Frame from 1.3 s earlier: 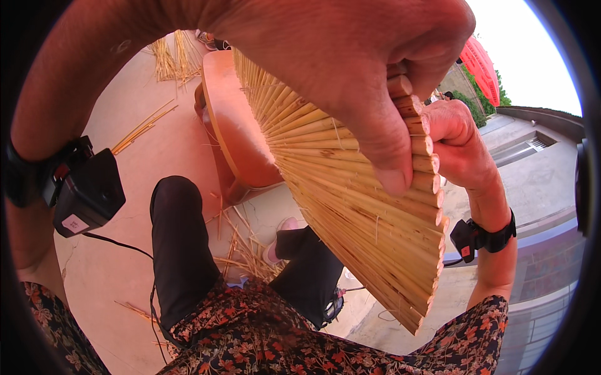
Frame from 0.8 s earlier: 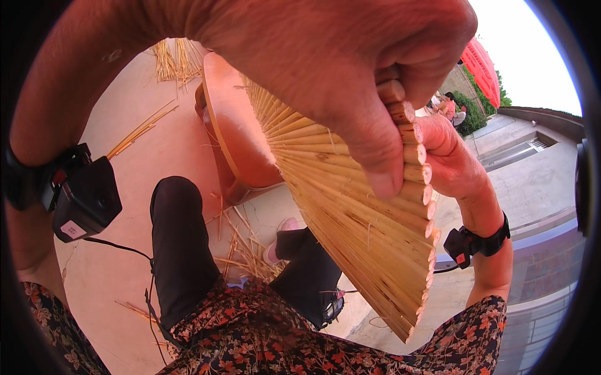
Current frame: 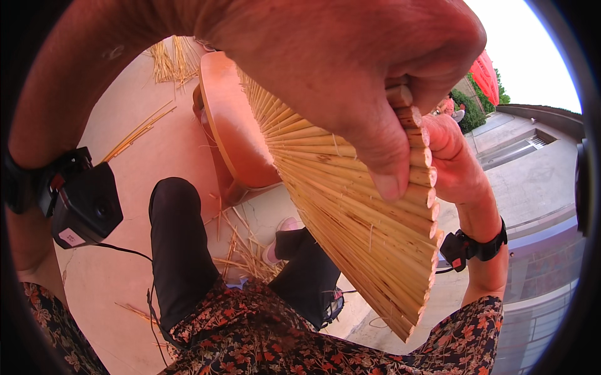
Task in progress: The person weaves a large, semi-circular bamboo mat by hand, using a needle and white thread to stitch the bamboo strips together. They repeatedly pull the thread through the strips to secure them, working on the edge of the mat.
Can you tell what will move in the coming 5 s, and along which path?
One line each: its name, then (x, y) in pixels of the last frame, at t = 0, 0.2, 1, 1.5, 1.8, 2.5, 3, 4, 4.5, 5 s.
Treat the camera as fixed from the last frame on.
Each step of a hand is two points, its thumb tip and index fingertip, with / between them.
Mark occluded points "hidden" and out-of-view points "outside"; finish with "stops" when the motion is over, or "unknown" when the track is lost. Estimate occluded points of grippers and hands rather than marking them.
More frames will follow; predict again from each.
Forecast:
bamboo strip mat: (331, 178) (323, 173) (348, 182) (279, 194) (290, 217) (302, 209) (306, 209) (303, 207) (360, 170) (368, 151)
needle with white thread: hidden hidden hidden (320, 189) (281, 213) (256, 212) (245, 216) (274, 215) (283, 215) (330, 250)
small knife with cloth-wrapped handle: hidden hidden hidden (492, 262) hidden hidden hidden (325, 288) (337, 279) (347, 232)
left hand: (313, 123)/(312, 79) (305, 120)/(305, 75) (301, 123)/(314, 70) (265, 207)/(274, 169) (273, 268)/(280, 244) (282, 255)/(279, 232) (286, 250)/(279, 226) (281, 247)/(277, 223) (308, 158)/(312, 145) (343, 129)/(329, 104)
right hand: (381, 165)/(378, 162) (382, 160)/(380, 156) (390, 131)/(349, 66) (453, 344)/(452, 311) (304, 271)/(304, 256) (275, 275)/(275, 265) (336, 258)/(326, 250) (336, 284)/(333, 285) (352, 276)/(350, 275) (351, 237)/(346, 236)

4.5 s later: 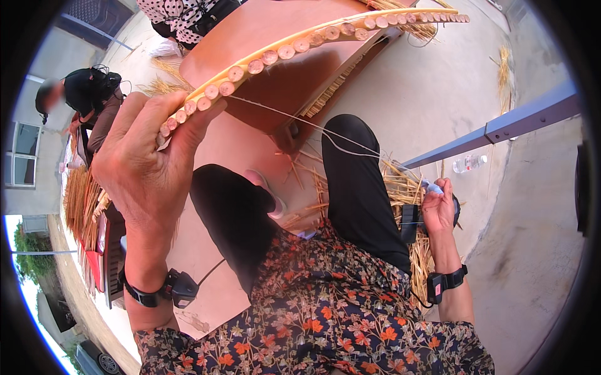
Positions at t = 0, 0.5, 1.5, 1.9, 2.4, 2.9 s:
bamboo strip mat: (296, 47) (274, 19) outside stops
needle with white thread: (338, 139) (339, 181) (189, 30) (210, 30) (204, 36) (204, 36)
small knife with cloth-wrapped handle: (432, 188) (357, 140) hidden hidden hidden hidden
left hand: (190, 105)/(182, 91) (178, 50)/(159, 47) outside/(143, 12) outside/(150, 7) stops
right hand: (449, 180)/(446, 179) (367, 144)/(362, 146) (218, 10)/outside (221, 13)/(207, 1) (218, 17)/(206, 10) (221, 17)/(208, 9)

